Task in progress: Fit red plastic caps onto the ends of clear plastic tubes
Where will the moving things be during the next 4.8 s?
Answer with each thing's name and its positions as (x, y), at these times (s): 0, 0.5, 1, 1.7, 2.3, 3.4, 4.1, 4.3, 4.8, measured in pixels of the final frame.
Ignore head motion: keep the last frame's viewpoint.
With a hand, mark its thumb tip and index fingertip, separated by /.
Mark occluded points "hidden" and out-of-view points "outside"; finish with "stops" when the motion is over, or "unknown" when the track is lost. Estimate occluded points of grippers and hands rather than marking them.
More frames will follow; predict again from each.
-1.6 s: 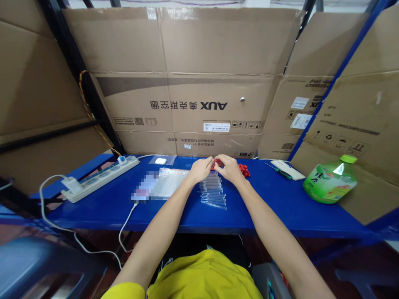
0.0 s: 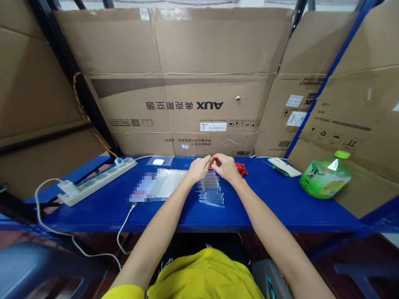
red plastic cap: hidden hidden hidden hidden hidden (238, 158) (220, 160) (220, 160) (212, 162)
left hand: (212, 160)/(212, 165) (211, 159)/(211, 164) (211, 160)/(211, 164) (214, 160)/(212, 167) (214, 159)/(214, 165) (205, 163)/(206, 164) (203, 171)/(205, 170) (203, 169)/(204, 170) (210, 161)/(210, 165)
right hand: (215, 163)/(212, 162) (214, 162)/(211, 159) (214, 163)/(212, 161) (217, 160)/(214, 163) (238, 147)/(237, 144) (237, 157)/(237, 160) (219, 159)/(219, 161) (219, 160)/(218, 161) (214, 163)/(213, 163)

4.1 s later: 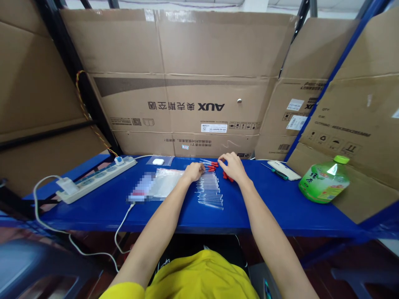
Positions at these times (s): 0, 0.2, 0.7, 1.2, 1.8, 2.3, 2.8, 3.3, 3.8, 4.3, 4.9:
clear plastic tube: (204, 169) (204, 169) (207, 164) (209, 163) (207, 161) (209, 162) stops
red plastic cap: (220, 161) (219, 162) (212, 163) (213, 161) (214, 158) (215, 162) (214, 161) (215, 158) (215, 160) stops
left hand: (202, 172)/(205, 171) (202, 170)/(204, 171) (210, 162)/(210, 166) (212, 164)/(212, 166) (211, 161)/(210, 163) (212, 164)/(211, 166) (213, 163)/(212, 166) (212, 161)/(212, 164) (213, 161)/(212, 166) (214, 161)/(214, 166) (213, 164)/(213, 166)
right hand: (219, 161)/(219, 162) (218, 161)/(218, 163) (214, 164)/(213, 164) (214, 164)/(213, 165) (214, 162)/(212, 158) (214, 165)/(212, 164) (216, 164)/(213, 165) (214, 165)/(212, 159) (216, 164)/(212, 162) stops

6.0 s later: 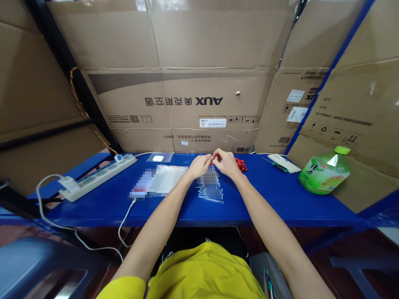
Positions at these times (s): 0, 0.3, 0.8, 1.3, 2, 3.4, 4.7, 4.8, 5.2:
right hand: (214, 159)/(213, 159) (214, 159)/(214, 155) (214, 161)/(214, 159) (218, 157)/(216, 157) (220, 151)/(216, 152) (216, 160)/(214, 163) (214, 160)/(212, 160) (214, 160)/(212, 160) (217, 158)/(215, 161)

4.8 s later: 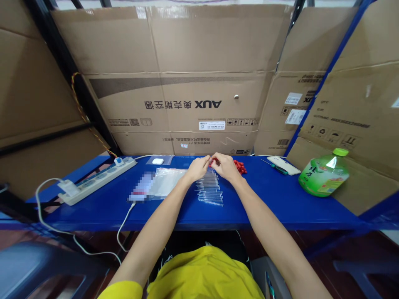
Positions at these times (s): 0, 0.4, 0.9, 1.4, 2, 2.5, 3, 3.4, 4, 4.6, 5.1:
red plastic cap: hidden hidden hidden hidden (232, 155) (220, 158) (211, 160) (212, 162) (211, 161) (212, 158) (214, 161)
left hand: (212, 160)/(210, 166) (214, 159)/(211, 167) (210, 158)/(209, 166) (211, 171)/(209, 172) (203, 163)/(205, 163) (204, 167)/(204, 168) (209, 159)/(209, 163) (210, 163)/(209, 165) stops
right hand: (214, 162)/(212, 163) (217, 160)/(214, 163) (236, 146)/(235, 143) (228, 159)/(231, 160) (230, 154)/(231, 156) (219, 157)/(219, 159) (213, 161)/(212, 161) (211, 164)/(213, 164) (211, 165)/(211, 165) (213, 161)/(211, 158) (212, 164)/(213, 165)

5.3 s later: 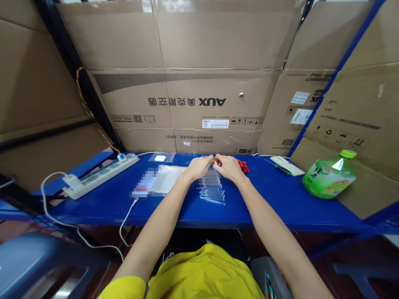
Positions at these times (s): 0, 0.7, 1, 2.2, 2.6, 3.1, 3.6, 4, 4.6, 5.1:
left hand: (213, 161)/(213, 164) (214, 160)/(214, 163) (213, 160)/(212, 161) (215, 160)/(214, 163) (214, 163)/(213, 163) (214, 163)/(214, 164) (215, 155)/(215, 161) (211, 166)/(210, 168) (213, 165)/(210, 169) (204, 159)/(207, 159)
right hand: (216, 163)/(216, 164) (217, 161)/(216, 164) (216, 161)/(214, 159) (219, 159)/(216, 162) (216, 162)/(216, 165) (218, 163)/(216, 165) (231, 150)/(231, 152) (245, 146)/(246, 145) (241, 162)/(242, 160) (245, 149)/(244, 153)

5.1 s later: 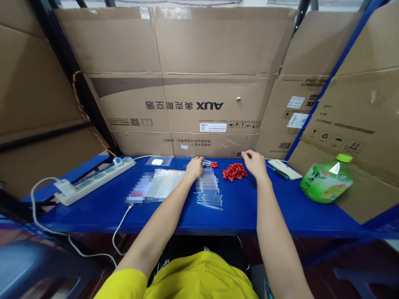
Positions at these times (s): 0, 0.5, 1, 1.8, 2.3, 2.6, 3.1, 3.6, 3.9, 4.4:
red plastic cap: hidden (235, 155) (216, 155) (213, 163) (217, 161) (215, 164) stops
left hand: (201, 163)/(205, 162) (210, 164)/(210, 164) (213, 159)/(214, 161) (212, 164)/(212, 169) stops
right hand: (242, 153)/(241, 157) (234, 154)/(233, 156) (216, 160)/(215, 155) (214, 165)/(212, 166) (213, 163)/(213, 161) (213, 166)/(213, 167) stops

